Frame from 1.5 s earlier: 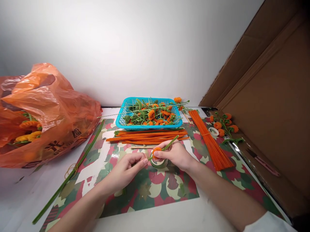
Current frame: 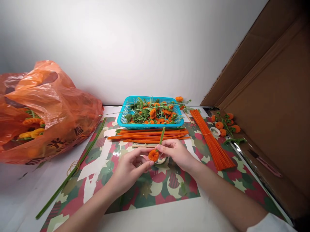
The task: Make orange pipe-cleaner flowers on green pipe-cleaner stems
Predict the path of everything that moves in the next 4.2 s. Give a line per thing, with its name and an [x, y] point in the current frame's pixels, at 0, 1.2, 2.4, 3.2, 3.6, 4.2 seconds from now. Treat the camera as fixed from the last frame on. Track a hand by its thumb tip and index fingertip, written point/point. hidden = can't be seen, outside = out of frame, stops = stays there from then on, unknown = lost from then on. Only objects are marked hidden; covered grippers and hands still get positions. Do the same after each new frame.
orange pipe-cleaner flower with green stem: [154, 155] [152, 155] [152, 153] [150, 151] [148, 151] [149, 154]
left hand: [154, 161]/[155, 151] [153, 160]/[153, 153] [152, 155]/[148, 156] [150, 151]/[148, 151] [145, 147]/[146, 150] [147, 150]/[149, 152]
right hand: [155, 146]/[156, 153] [152, 152]/[150, 154] [148, 165]/[152, 152] [148, 164]/[151, 148] [150, 155]/[153, 155] [152, 155]/[153, 158]

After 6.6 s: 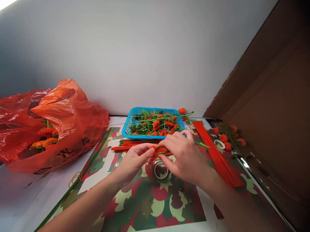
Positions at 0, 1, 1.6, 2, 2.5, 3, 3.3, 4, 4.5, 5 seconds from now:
left hand: [156, 148]/[161, 149] [154, 145]/[153, 156] [158, 153]/[161, 146] [156, 154]/[159, 144] [151, 154]/[159, 146] [158, 151]/[158, 145] [157, 152]/[158, 148] [155, 149]/[157, 152] [154, 145]/[152, 150] [153, 145]/[153, 150]
right hand: [161, 154]/[160, 150] [159, 151]/[159, 154] [157, 152]/[162, 160] [158, 153]/[160, 161] [154, 150]/[158, 156] [153, 153]/[152, 144] [154, 149]/[155, 151] [156, 146]/[156, 146] [151, 152]/[152, 157] [154, 149]/[154, 154]

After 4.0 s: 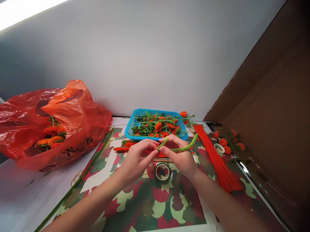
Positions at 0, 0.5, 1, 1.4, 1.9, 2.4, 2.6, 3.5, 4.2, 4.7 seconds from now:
left hand: [158, 150]/[160, 153] [157, 146]/[156, 152] [157, 146]/[157, 151] [155, 144]/[155, 147] [156, 144]/[156, 147] [157, 146]/[158, 145] [157, 147]/[158, 145] [154, 150]/[158, 149] [158, 146]/[153, 151] [151, 152]/[159, 149]
right hand: [159, 148]/[159, 147] [155, 153]/[155, 158] [157, 150]/[157, 155] [158, 148]/[156, 150] [159, 152]/[155, 149] [159, 151]/[151, 151] [160, 149]/[152, 149] [156, 147]/[160, 146] [160, 148]/[157, 150] [155, 149]/[157, 151]

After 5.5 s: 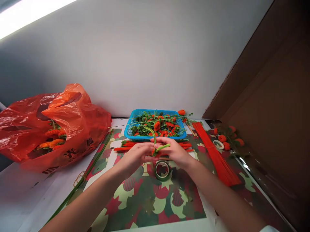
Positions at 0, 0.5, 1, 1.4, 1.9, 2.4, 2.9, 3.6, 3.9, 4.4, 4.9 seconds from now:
orange pipe-cleaner flower with green stem: [155, 151] [154, 141] [155, 143] [157, 149] [153, 147] [154, 142] [152, 140] [151, 138] [151, 138] [152, 139] [154, 140]
left hand: [158, 149]/[163, 148] [156, 147]/[154, 141] [154, 144]/[154, 147] [156, 146]/[154, 153] [155, 144]/[155, 148] [154, 142]/[155, 142] [149, 143]/[149, 144] [151, 139]/[149, 138] [149, 141]/[149, 142] [150, 138]/[150, 140] [156, 143]/[153, 144]
right hand: [152, 147]/[150, 143] [161, 141]/[163, 140] [161, 143]/[158, 145] [155, 151]/[160, 157] [160, 150]/[151, 150] [162, 147]/[154, 148] [155, 144]/[162, 145] [156, 143]/[153, 142] [156, 143]/[154, 146] [158, 138]/[158, 140] [158, 141]/[157, 143]

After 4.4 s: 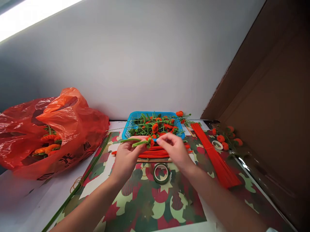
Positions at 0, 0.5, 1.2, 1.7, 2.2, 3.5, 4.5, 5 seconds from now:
orange pipe-cleaner flower with green stem: [149, 141] [152, 143] [151, 143] [153, 145] [154, 148] [155, 152] [151, 147] [150, 146]
left hand: [147, 141]/[147, 142] [154, 145]/[151, 147] [147, 149]/[148, 153] [153, 146]/[148, 150] [154, 149]/[151, 149] [155, 150]/[155, 149] [152, 148]/[152, 151] [153, 147]/[154, 145]
right hand: [155, 141]/[156, 143] [156, 143]/[155, 145] [154, 145]/[154, 149] [155, 141]/[154, 140] [156, 146]/[151, 146] [173, 131]/[169, 125] [152, 158]/[150, 161] [153, 152]/[150, 153]

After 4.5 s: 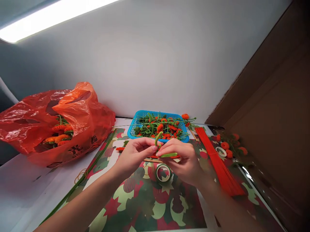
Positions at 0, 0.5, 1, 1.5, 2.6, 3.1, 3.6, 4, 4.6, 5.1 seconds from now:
left hand: [159, 147]/[158, 151] [160, 146]/[160, 145] [157, 143]/[156, 150] [159, 146]/[159, 147] [153, 143]/[151, 151] [153, 145]/[155, 151] [155, 147]/[159, 149] [156, 141]/[153, 141] [157, 145]/[155, 146] [158, 148]/[155, 150]
right hand: [160, 157]/[157, 160] [160, 151]/[157, 152] [163, 149]/[156, 148] [164, 150]/[160, 151] [158, 149]/[159, 145] [159, 147]/[156, 151] [159, 147]/[161, 153] [158, 147]/[157, 140] [157, 148]/[157, 142] [160, 145]/[160, 147]

